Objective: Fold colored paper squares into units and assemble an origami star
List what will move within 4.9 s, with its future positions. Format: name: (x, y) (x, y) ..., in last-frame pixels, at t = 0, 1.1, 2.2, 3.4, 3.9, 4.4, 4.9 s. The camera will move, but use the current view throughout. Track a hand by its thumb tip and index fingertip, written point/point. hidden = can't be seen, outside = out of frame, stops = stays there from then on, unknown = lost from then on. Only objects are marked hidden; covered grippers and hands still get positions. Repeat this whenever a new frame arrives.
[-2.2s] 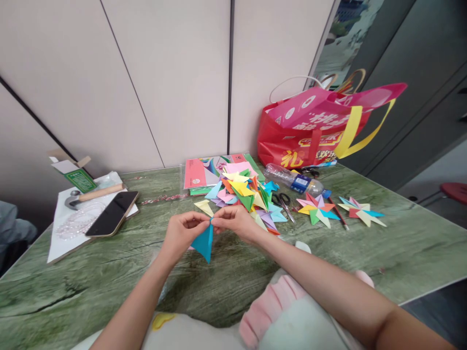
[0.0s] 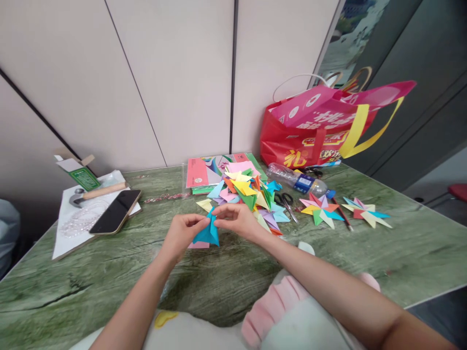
blue origami paper: (209, 233) (210, 237) (212, 242) (201, 225) (207, 231) (212, 228) (212, 230)
left hand: (214, 220)/(213, 224) (215, 226)/(212, 230) (213, 221)/(211, 223) (195, 210)/(191, 213) (206, 214)/(201, 216) (213, 219)/(210, 218) (211, 222)/(210, 217)
right hand: (215, 225)/(213, 215) (214, 229)/(213, 221) (213, 233)/(213, 221) (216, 225)/(218, 226) (212, 225)/(213, 218) stops

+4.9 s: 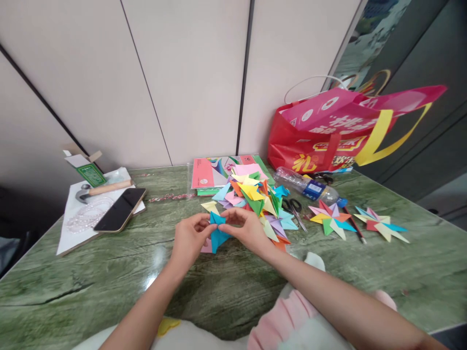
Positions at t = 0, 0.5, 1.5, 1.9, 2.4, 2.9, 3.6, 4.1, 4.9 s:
blue origami paper: (217, 234) (219, 236) (222, 226) (221, 226) (220, 234) (213, 224) (214, 223) (215, 224) (209, 226)
left hand: (217, 225)/(216, 220) (219, 226)/(218, 222) (221, 228)/(217, 224) (216, 225)/(220, 226) (220, 224)/(221, 227) (218, 227)/(222, 223) (220, 227)/(230, 220) (222, 226)/(231, 221) (218, 227)/(219, 224)

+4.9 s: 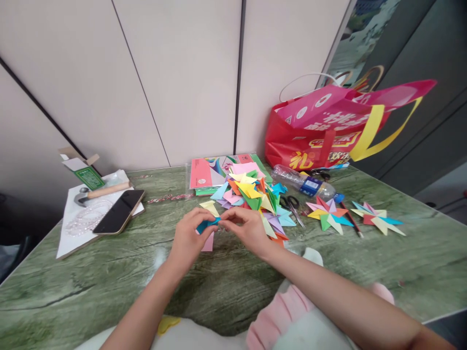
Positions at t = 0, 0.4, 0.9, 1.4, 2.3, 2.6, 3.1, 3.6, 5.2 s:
blue origami paper: (207, 225) (206, 224) (216, 239) (217, 249) (216, 242) (217, 238) stops
left hand: (216, 225)/(217, 223) (214, 224)/(216, 227) (221, 233)/(220, 232) (227, 235)/(217, 246) (138, 198)/(122, 194) (139, 200)/(124, 198) (131, 192)/(101, 186) (100, 193)/(66, 187) unknown

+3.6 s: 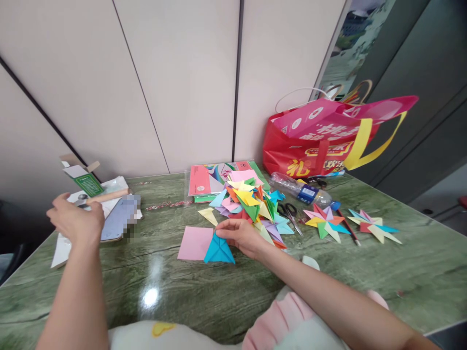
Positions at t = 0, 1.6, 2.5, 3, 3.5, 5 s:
blue origami paper: (218, 250) (216, 247) (218, 252) (225, 261) (227, 261) (223, 247)
right hand: (218, 233)/(218, 230) (215, 235)/(217, 227) (212, 247)/(213, 239) (219, 252)/(213, 246) (220, 253)/(218, 249) (214, 246)/(218, 242)

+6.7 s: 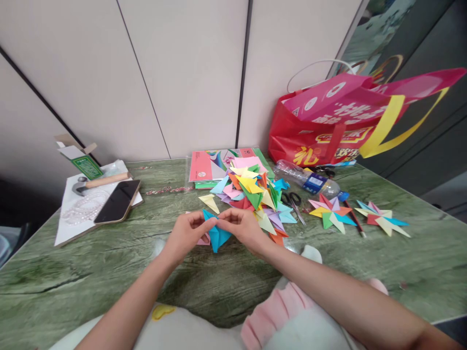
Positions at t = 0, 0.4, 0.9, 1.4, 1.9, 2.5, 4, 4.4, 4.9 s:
blue origami paper: (217, 233) (207, 222) (210, 228) (207, 225) (207, 230) (207, 228) (214, 215) (217, 217) (218, 220)
left hand: (217, 220)/(213, 228) (203, 209)/(198, 221) (211, 214)/(207, 224) (211, 215)/(210, 219) (213, 221)/(213, 223) (214, 227)/(215, 222) (220, 227)/(213, 220) (223, 229)/(218, 227) (229, 233)/(224, 236)

